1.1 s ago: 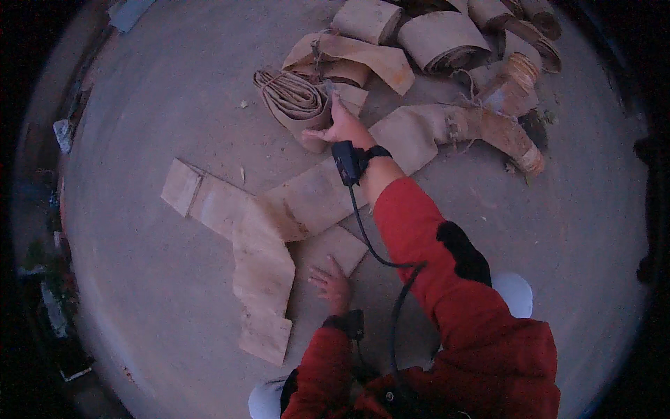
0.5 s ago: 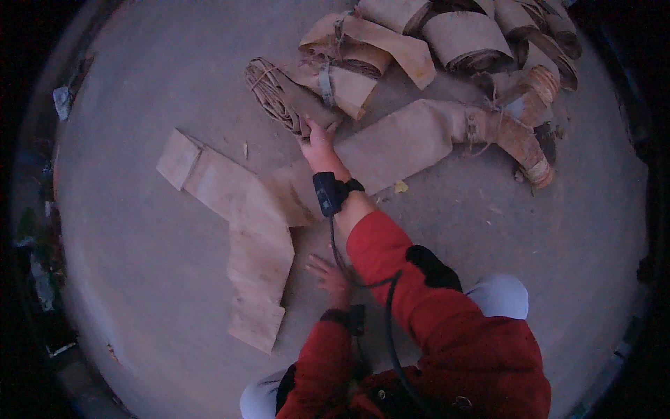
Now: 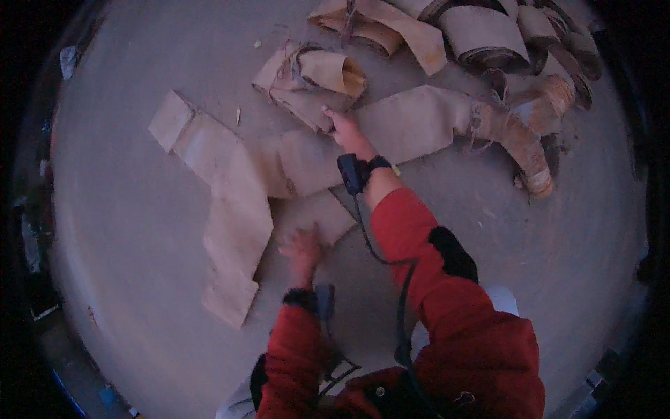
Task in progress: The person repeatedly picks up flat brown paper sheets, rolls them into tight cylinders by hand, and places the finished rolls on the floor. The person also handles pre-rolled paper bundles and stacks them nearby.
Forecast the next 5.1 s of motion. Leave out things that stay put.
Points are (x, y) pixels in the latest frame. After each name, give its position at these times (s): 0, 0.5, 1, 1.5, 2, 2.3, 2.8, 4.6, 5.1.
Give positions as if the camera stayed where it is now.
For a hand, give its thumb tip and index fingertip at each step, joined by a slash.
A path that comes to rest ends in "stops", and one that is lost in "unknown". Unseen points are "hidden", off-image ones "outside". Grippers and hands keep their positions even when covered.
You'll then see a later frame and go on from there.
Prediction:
tied brown rolled bundle: (308, 88) (317, 80) (348, 55) (336, 73) stops
long flat brown strip with pipe elbow end: (314, 159) (314, 159) (314, 159) (314, 159) (310, 144) (311, 133) (308, 146) (314, 146) (330, 143)
folded flat brown strip: (312, 217) (312, 217) (312, 217) (312, 217) (302, 218) (304, 219) (306, 218) (227, 265) (227, 265)
left hand: (326, 243)/(312, 223) (305, 112)/(284, 115) (334, 89)/(316, 80) (242, 188)/(228, 180) (242, 248)/(247, 247) (249, 256)/(261, 253) (200, 244)/(196, 231) (252, 210)/(259, 201) (269, 231)/(262, 217)
right hand: (324, 110)/(334, 102) (373, 154)/(381, 133) (372, 157)/(380, 135) (374, 149)/(382, 129) (325, 212)/(335, 192) (333, 217)/(330, 199) (341, 233)/(339, 223) (327, 216)/(323, 219) (324, 201)/(316, 194)

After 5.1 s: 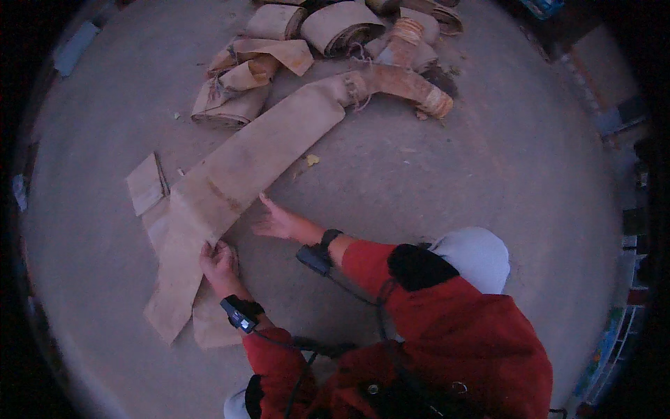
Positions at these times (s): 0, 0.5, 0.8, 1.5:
long flat brown strip with pipe elbow end: (249, 163) (235, 151) (233, 144) (233, 122)
left hand: (222, 244)/(215, 239) (206, 276)/(195, 269) (217, 257)/(213, 248) (204, 260)/(195, 255)
right hand: (261, 206)/(255, 209) (247, 177)/(241, 168) (226, 191)/(209, 199) (317, 89)/(312, 83)

